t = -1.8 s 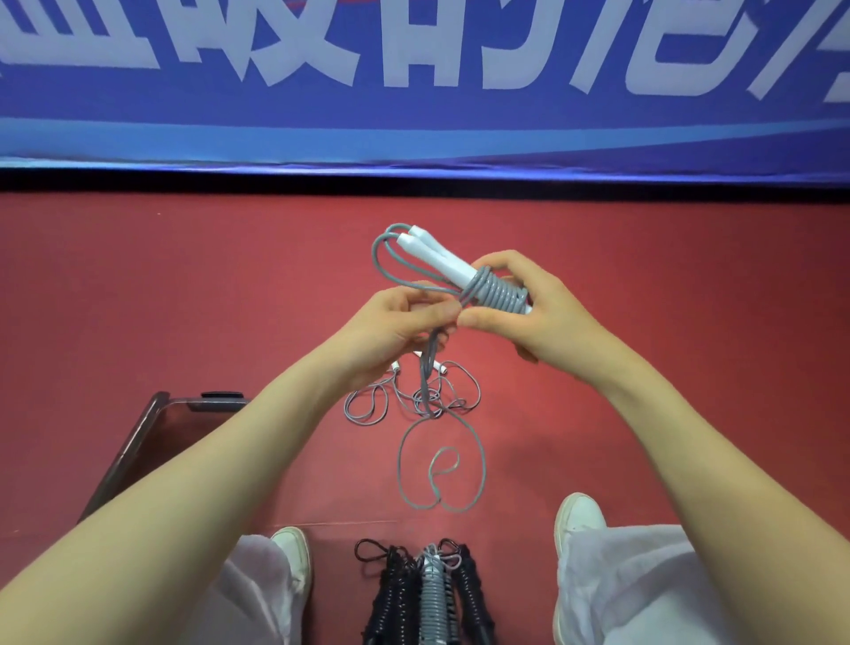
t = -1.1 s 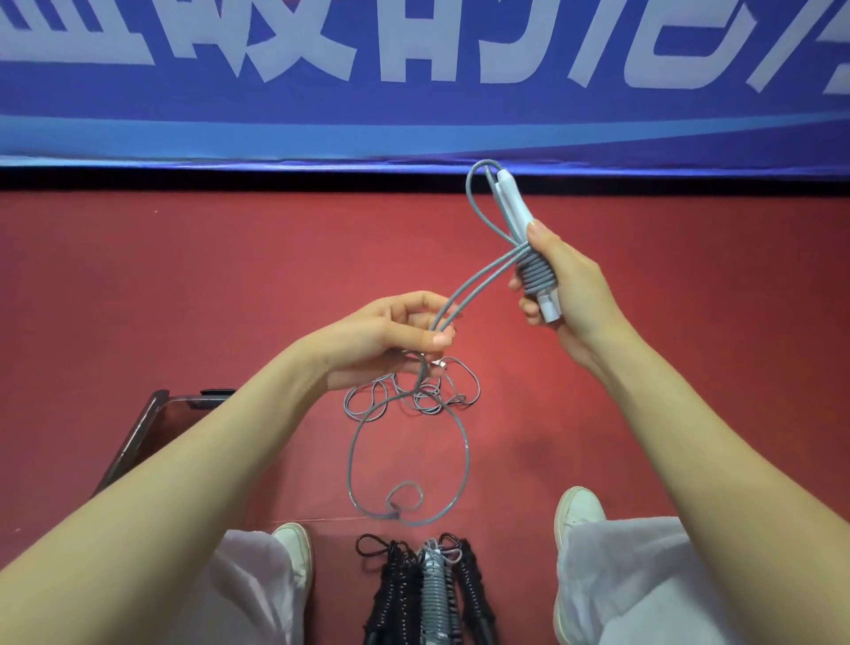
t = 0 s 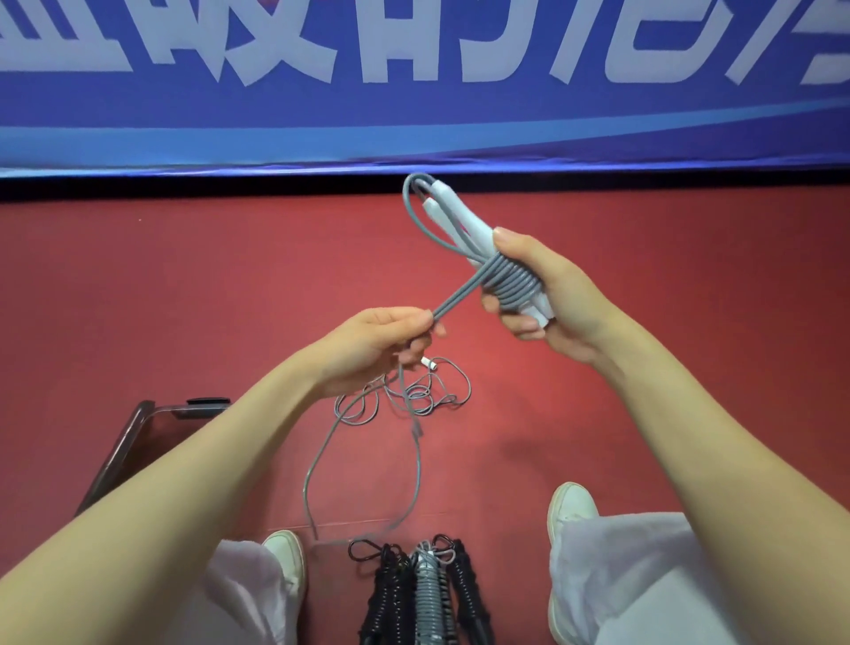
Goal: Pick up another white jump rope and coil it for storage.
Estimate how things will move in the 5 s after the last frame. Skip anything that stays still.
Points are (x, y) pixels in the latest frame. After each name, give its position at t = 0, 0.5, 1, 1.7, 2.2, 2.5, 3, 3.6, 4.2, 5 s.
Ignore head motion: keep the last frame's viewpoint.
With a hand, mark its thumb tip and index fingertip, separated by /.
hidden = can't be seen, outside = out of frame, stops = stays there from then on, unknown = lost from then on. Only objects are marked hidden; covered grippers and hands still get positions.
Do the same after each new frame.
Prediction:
white-handled jump rope with gray cord: (494, 263) (453, 366) (490, 257) (457, 311) (458, 352) (473, 299) (476, 271) (466, 262) (486, 286) (472, 273)
left hand: (433, 314)/(448, 336) (438, 353)/(435, 339) (429, 311)/(441, 323) (437, 328)/(429, 343) (433, 343)/(428, 344) (441, 310)/(434, 332) (426, 307)/(440, 317) (431, 285)/(442, 295) (431, 311)/(427, 345) (431, 277)/(450, 310)
right hand: (488, 237)/(476, 267) (441, 383)/(457, 359) (467, 272)/(488, 235) (441, 286)/(427, 317) (441, 376)/(473, 342) (456, 310)/(477, 273) (447, 285)/(472, 249) (442, 268)/(460, 253) (469, 249)/(475, 265) (452, 278)/(474, 239)

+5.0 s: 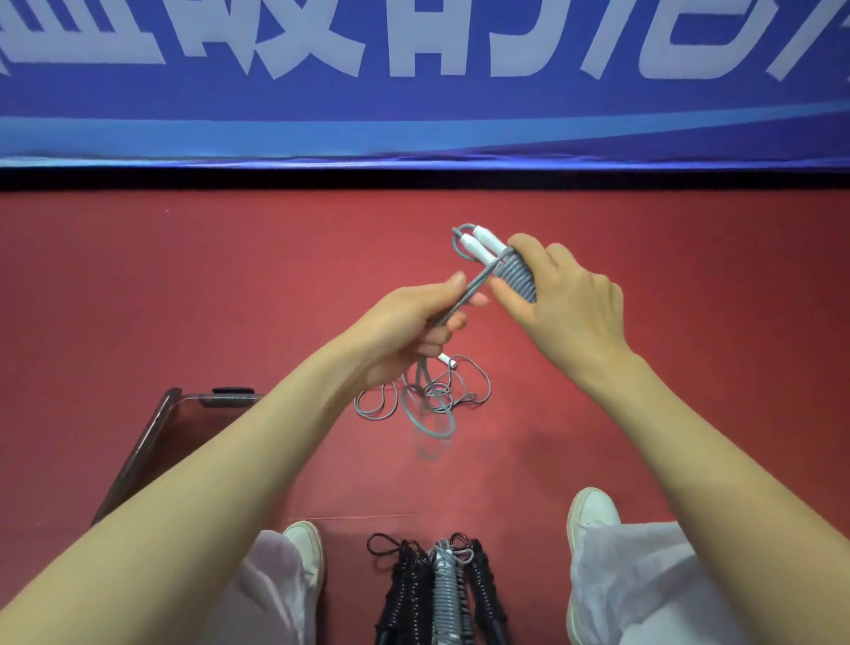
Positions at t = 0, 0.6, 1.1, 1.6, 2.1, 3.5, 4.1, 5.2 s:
white-handled jump rope with gray cord: (511, 273) (505, 304) (537, 293) (503, 405) (520, 283) (528, 336) (497, 345) (555, 272)
left hand: (470, 275)/(487, 310) (469, 302)/(475, 288) (464, 302)/(480, 327) (451, 343)/(455, 340) (480, 328)/(478, 331) (487, 347)/(456, 365) (473, 323)/(465, 334) (450, 295)/(444, 314)
right hand: (491, 277)/(513, 238) (491, 266)/(468, 301) (514, 240)/(510, 261) (449, 396)/(481, 402) (494, 286)/(507, 247) (484, 288)/(485, 317) (466, 349)/(479, 330) (526, 270)/(548, 257)

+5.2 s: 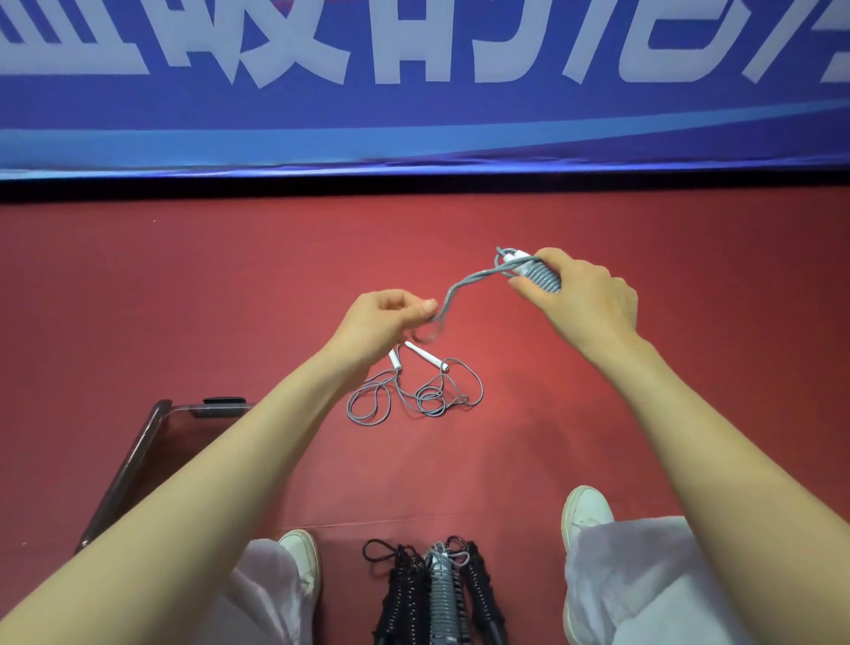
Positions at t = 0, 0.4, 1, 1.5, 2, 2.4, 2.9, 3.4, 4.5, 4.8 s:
white-handled jump rope with gray cord: (538, 274) (484, 305) (511, 277) (530, 269) (520, 328) (511, 388) (510, 310) (453, 324) (434, 332) (446, 339)
left hand: (436, 299)/(430, 318) (469, 307)/(462, 320) (461, 338)/(463, 355) (447, 280)/(463, 304) (462, 328)/(462, 333) (455, 330)/(448, 337) (464, 293)/(461, 294) (430, 274)/(455, 274) (441, 271)/(453, 261) (455, 278)/(461, 273)
right hand: (511, 273)/(532, 260) (459, 308)/(474, 278) (482, 283)/(503, 254) (496, 267)/(517, 252) (471, 269)/(479, 310) (446, 376)/(494, 383) (474, 277)/(474, 249) (444, 271)/(422, 260) (462, 274)/(449, 248) (467, 261)/(470, 232)

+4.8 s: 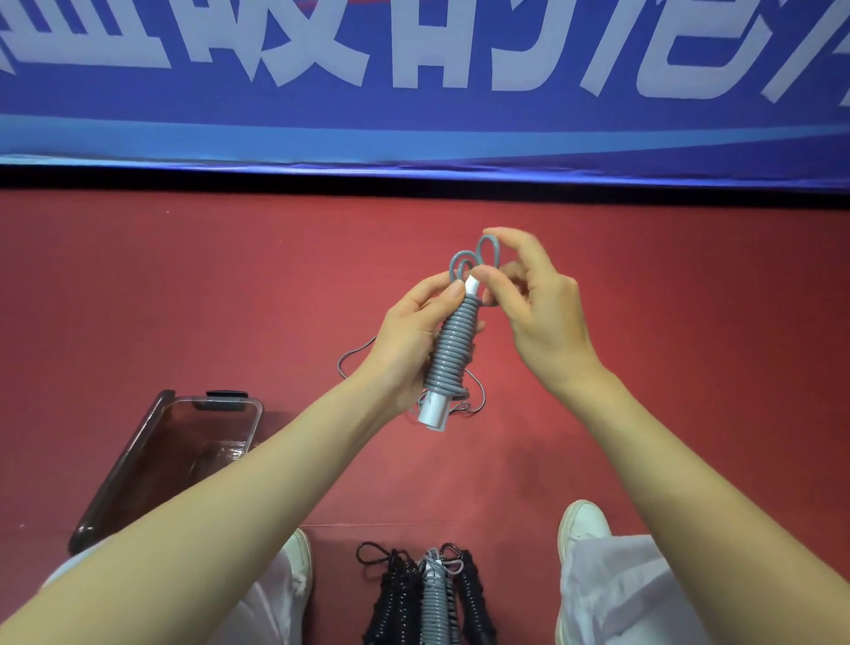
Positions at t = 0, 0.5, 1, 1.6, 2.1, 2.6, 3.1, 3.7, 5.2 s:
white-handled jump rope with gray cord: (453, 346) (448, 343) (449, 342) (441, 346) (445, 354) (446, 350) (445, 357) (458, 375) (456, 447)
left hand: (465, 286)/(470, 280) (474, 286)/(467, 270) (475, 293)/(479, 259) (464, 292)/(472, 263) (465, 293)/(475, 268) (466, 289)/(483, 260) (479, 308)/(463, 278) (497, 336)/(475, 325) (439, 429)/(454, 414)
right hand: (478, 268)/(482, 240) (489, 270)/(504, 263) (485, 284)/(477, 270) (470, 300)/(466, 263) (474, 295)/(479, 276) (481, 287)/(490, 280) (485, 260)/(477, 292) (506, 274)/(505, 275) (456, 452)/(458, 402)

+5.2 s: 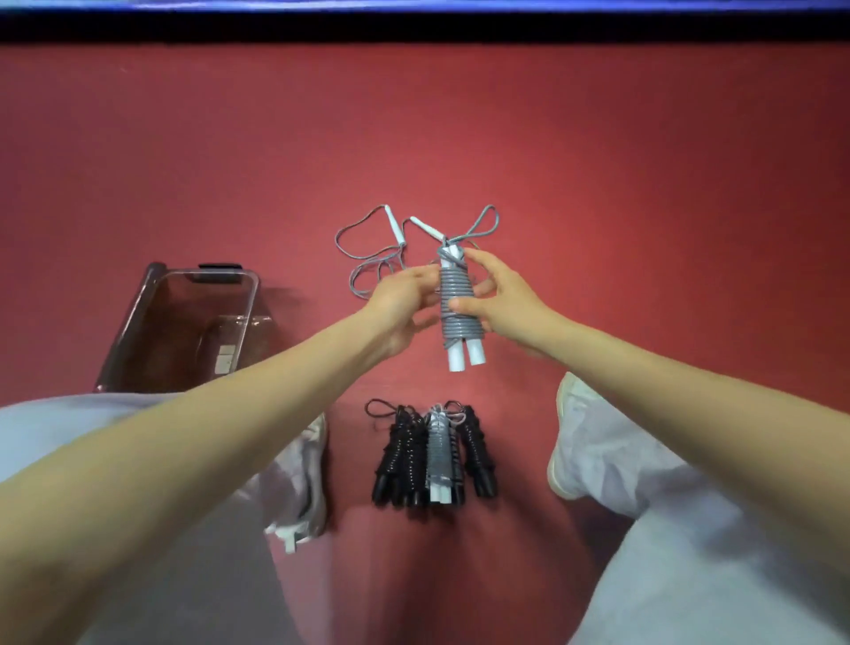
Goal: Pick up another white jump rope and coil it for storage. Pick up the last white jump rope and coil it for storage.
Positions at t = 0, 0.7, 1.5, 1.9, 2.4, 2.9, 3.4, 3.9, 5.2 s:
white-handled jump rope with gray cord: (458, 303) (459, 448) (461, 435) stops
white-handled jump rope with gray cord: (393, 250) (393, 250) (393, 250) (405, 250) (415, 280) (421, 290) (428, 278) (460, 121) (463, 98)
left hand: (440, 283)/(456, 267) (426, 464)/(436, 436) (399, 287)/(397, 264) (376, 290)/(373, 264) (384, 271)/(386, 267) (406, 246)/(407, 240) (394, 253)/(388, 242) (431, 24)/(444, 13) (422, 17)/(408, 39)
right hand: (458, 305)/(462, 255) (454, 452)/(466, 435) (448, 285)/(452, 255) (405, 280)/(410, 256) (437, 266)/(441, 267) (448, 258)/(442, 253) (466, 240)/(471, 237) (498, 13)/(493, 15) (444, 129)/(449, 80)

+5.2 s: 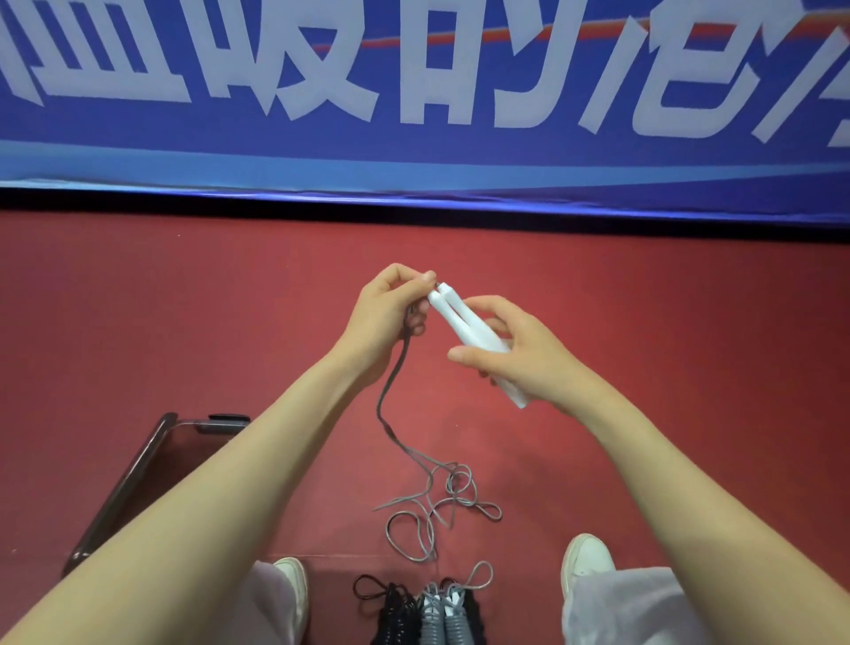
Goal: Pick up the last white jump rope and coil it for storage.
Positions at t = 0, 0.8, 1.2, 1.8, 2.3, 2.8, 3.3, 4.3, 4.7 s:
white-handled jump rope with gray cord: (465, 330) (482, 323) (479, 325) (578, 287) (496, 289) (479, 304) (486, 316) (478, 332) (465, 322)
left hand: (436, 277)/(426, 292) (451, 284)/(445, 300) (446, 280)/(449, 295) (518, 343)/(523, 362) (464, 276)/(467, 276) (431, 275)/(447, 266) (464, 285)/(459, 285) (471, 291)/(483, 294) (462, 283)/(468, 286)
right hand: (450, 351)/(454, 314) (497, 349)/(477, 313) (475, 349)/(470, 289) (594, 246)/(554, 257) (469, 310)/(486, 312) (460, 339)/(485, 319) (462, 343)/(478, 342) (454, 339)/(447, 353) (455, 356)/(463, 364)

